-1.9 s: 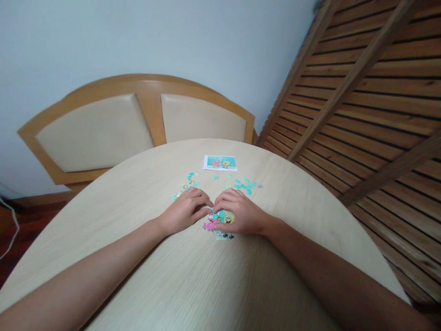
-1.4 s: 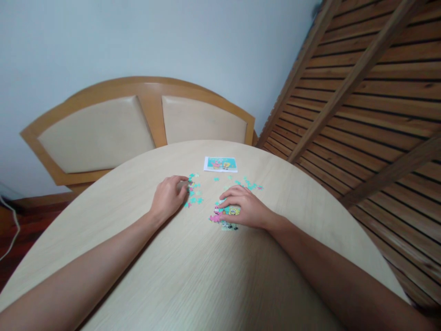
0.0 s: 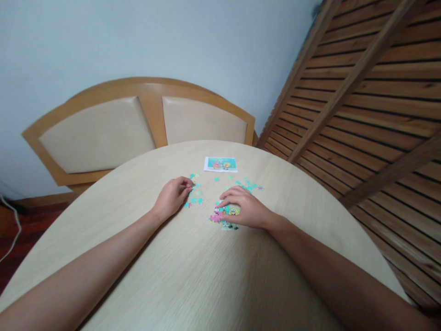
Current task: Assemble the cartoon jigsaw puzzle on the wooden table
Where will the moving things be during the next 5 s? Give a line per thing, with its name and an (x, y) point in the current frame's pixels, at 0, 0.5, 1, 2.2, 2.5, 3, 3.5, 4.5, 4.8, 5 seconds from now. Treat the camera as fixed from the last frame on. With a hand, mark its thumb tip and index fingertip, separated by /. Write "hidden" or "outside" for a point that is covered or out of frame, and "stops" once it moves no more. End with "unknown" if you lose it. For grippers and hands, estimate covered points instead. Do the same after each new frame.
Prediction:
pink puzzle piece: (189, 187) (202, 192) (215, 204) (217, 208) stops
left hand: (190, 188)/(192, 186) (202, 192)/(200, 189) (213, 205)/(212, 201) (213, 206)/(217, 206) (211, 205)/(216, 205) (209, 208)/(217, 210) (212, 210)/(216, 211) (215, 214)/(216, 214) (204, 197)/(205, 196) (185, 187)/(186, 183)
right hand: (219, 219)/(218, 209) (219, 216)/(218, 208) (215, 211)/(216, 207) (216, 212)/(222, 209) (219, 210)/(219, 209) stops

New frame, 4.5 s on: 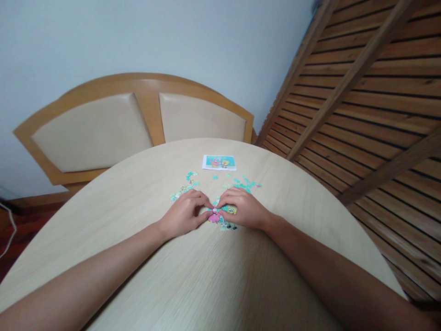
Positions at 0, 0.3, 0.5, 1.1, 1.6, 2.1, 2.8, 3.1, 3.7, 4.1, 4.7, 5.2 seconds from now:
partly assembled cartoon puzzle: (224, 217) (224, 216) (224, 216) (224, 216) (223, 213) (223, 214) (223, 205) stops
yellow-green patterned puzzle piece: (184, 188) (184, 188) (185, 187) (185, 186) (202, 194) (208, 200) (210, 207) (214, 211) stops
left hand: (214, 213)/(215, 212) (202, 195)/(203, 195) (183, 186)/(184, 182) (184, 187)/(186, 183) (202, 196)/(206, 192) (206, 198)/(208, 196) (209, 203)/(212, 204) (211, 210)/(217, 209) stops
right hand: (220, 212)/(218, 210) (220, 212)/(218, 210) (219, 212)/(218, 210) (220, 209)/(219, 209) (221, 204)/(220, 208) (219, 208)/(218, 210) (223, 200)/(220, 201) stops

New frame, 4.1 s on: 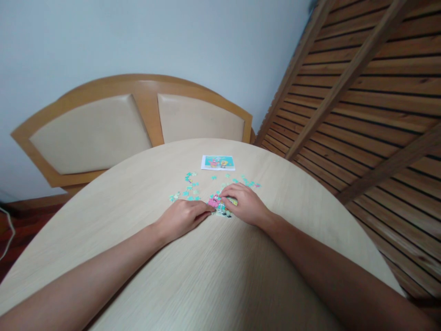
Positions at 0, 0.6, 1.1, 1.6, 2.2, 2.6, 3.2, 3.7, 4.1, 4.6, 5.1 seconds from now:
left hand: (209, 213)/(214, 213) (210, 212)/(214, 211) (210, 213)/(214, 210) (213, 214)/(216, 210) (215, 221)/(216, 218) (203, 198)/(207, 197) (201, 199)/(203, 183) (202, 201)/(205, 192) (198, 193)/(202, 189) (206, 203)/(208, 199) (202, 213)/(211, 203)

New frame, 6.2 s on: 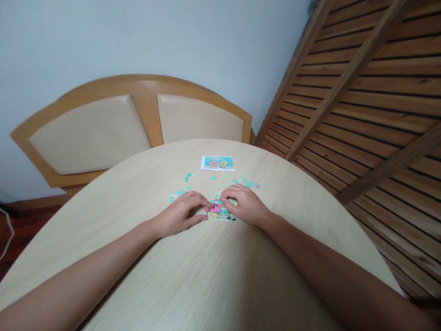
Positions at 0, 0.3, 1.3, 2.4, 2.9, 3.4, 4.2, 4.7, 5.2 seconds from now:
teal and pink puzzle piece: (258, 185) (258, 185) (258, 185) (258, 185) (258, 185) (257, 187) (257, 189) (254, 194) (263, 200)
left hand: (208, 218)/(212, 210) (212, 220)/(214, 212) (213, 226)/(214, 224) (192, 195)/(195, 188) (182, 187)/(184, 184) (196, 199)/(200, 190) (210, 229)/(219, 218) stops
right hand: (222, 199)/(221, 203) (222, 201)/(220, 204) (221, 204)/(219, 207) (253, 168)/(251, 169) (264, 171)/(257, 168) (257, 189)/(259, 187) (258, 191)/(259, 193) (256, 198)/(256, 200) (264, 207)/(262, 203)

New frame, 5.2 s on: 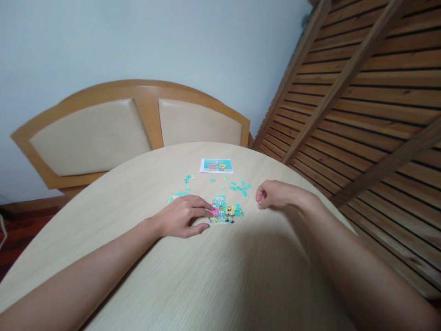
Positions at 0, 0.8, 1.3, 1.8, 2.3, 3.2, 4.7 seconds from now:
partly assembled cartoon puzzle: (225, 211) (225, 211) (221, 212) (220, 218) (219, 220) (219, 221) (220, 217)
teal and pink puzzle piece: (259, 201) (213, 197) (208, 200) (207, 206) (207, 208) (205, 208) (202, 212)
left hand: (207, 226)/(217, 219) (208, 205)/(209, 201) (207, 201)/(209, 201) (205, 204)/(207, 205) (207, 207)/(209, 209) (204, 206)/(208, 206) (204, 215)/(208, 209)
right hand: (261, 208)/(259, 204) (214, 200)/(217, 200) (218, 203)/(215, 200) (217, 212)/(213, 208) (216, 215)/(213, 211) (216, 215)/(213, 212) (218, 210)/(214, 207)

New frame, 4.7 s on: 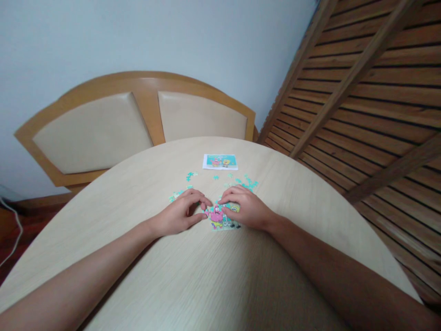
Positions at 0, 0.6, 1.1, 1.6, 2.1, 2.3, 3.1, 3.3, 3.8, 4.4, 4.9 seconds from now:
teal puzzle piece with pink tip: hidden hidden (184, 207) (184, 207) (184, 207) (184, 207) (201, 214) (202, 213) (199, 208) (202, 199) (203, 200)
left hand: (208, 215)/(212, 208) (209, 216)/(210, 214) (183, 180)/(185, 182) (192, 200)/(193, 202) (185, 211)/(183, 206) (181, 208)/(182, 206) (196, 213)/(200, 214) (199, 211)/(203, 213) (199, 209)/(198, 209) (202, 201)/(203, 199) (202, 202)/(204, 199)

